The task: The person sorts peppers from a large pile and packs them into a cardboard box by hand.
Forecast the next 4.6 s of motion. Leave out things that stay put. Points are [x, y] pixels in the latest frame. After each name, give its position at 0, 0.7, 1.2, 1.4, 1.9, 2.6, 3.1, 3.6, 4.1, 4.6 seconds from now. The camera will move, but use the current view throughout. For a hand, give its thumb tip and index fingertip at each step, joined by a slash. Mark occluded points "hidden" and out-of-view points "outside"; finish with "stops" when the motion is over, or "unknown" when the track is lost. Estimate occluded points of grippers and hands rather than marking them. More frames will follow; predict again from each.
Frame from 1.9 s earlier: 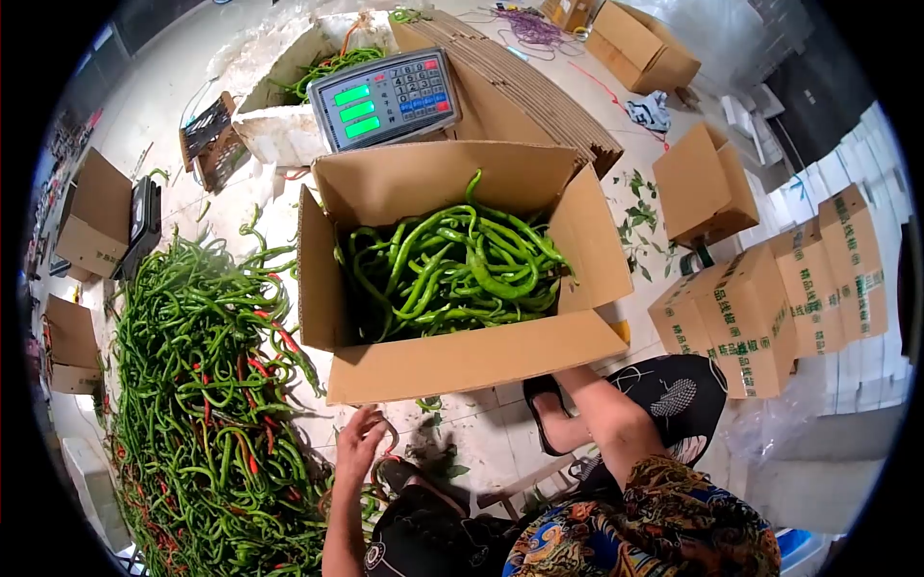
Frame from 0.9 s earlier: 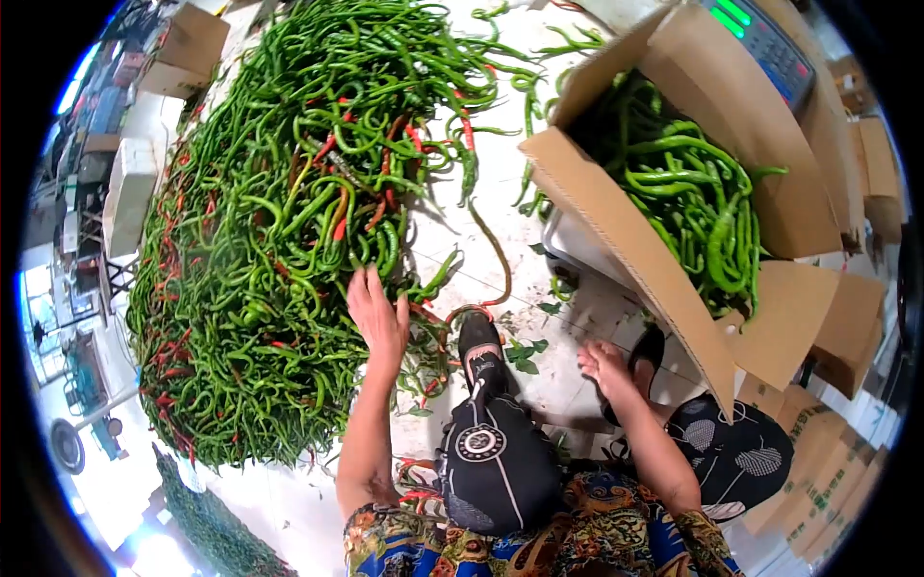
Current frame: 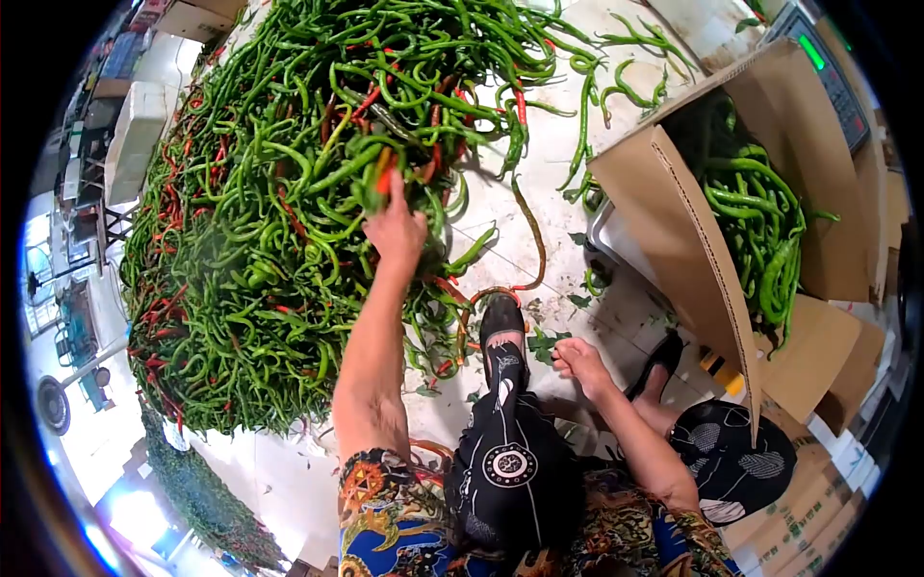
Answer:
bunch of long green peppers: hidden [435, 301] [459, 308] [472, 303] [450, 317] [479, 298] [410, 245] [438, 233] [462, 240] [493, 220]
left hand: [416, 216]/[393, 169] [447, 382]/[448, 356] [459, 323]/[459, 302] [468, 322]/[468, 309] [404, 311]/[398, 305] [483, 327]/[481, 317] [384, 258]/[384, 240] [416, 252]/[420, 239] [451, 237]/[454, 231] [470, 227]/[480, 215]
right hand: [562, 346]/[556, 347] [557, 366]/[554, 369] [544, 377]/[542, 378] [550, 360]/[546, 361] [542, 346]/[536, 346] [541, 345]/[536, 346] [544, 342]/[538, 343] [543, 343]/[537, 344] [548, 342]/[542, 341] [553, 340]/[546, 340]

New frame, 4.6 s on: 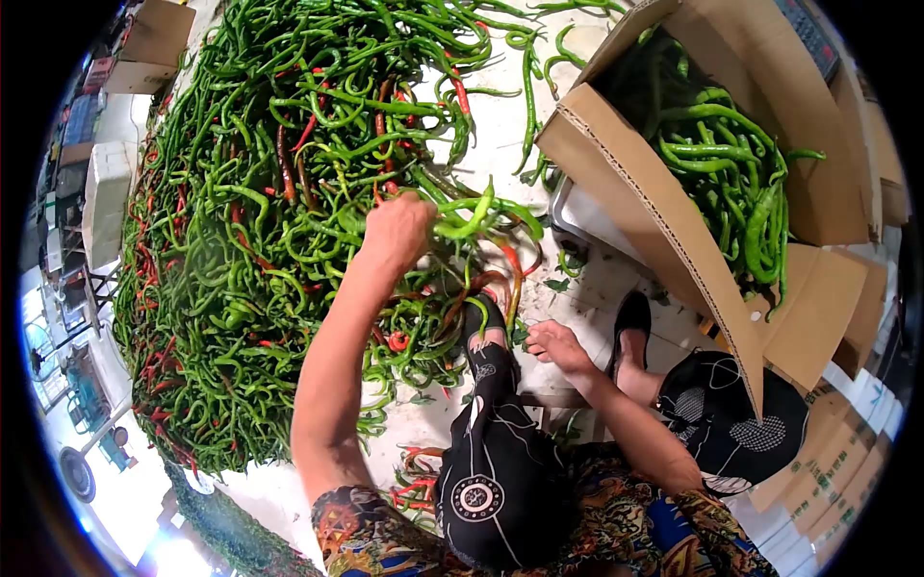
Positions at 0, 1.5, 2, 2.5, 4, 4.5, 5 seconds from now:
bunch of long green peppers: [445, 221] [461, 197] [350, 297] [429, 434] [687, 392] [724, 403] [843, 429]
left hand: [422, 232]/[430, 218] [468, 221]/[467, 198] [368, 411]/[363, 317] outside [654, 530]/[672, 483] [644, 519]/[656, 479] outside/[589, 556]
right hand: [534, 331]/[529, 331] [542, 327]/[532, 325] [539, 355]/[511, 334] [672, 563]/[607, 550] [736, 487]/[726, 452] [776, 492]/[767, 453] unknown

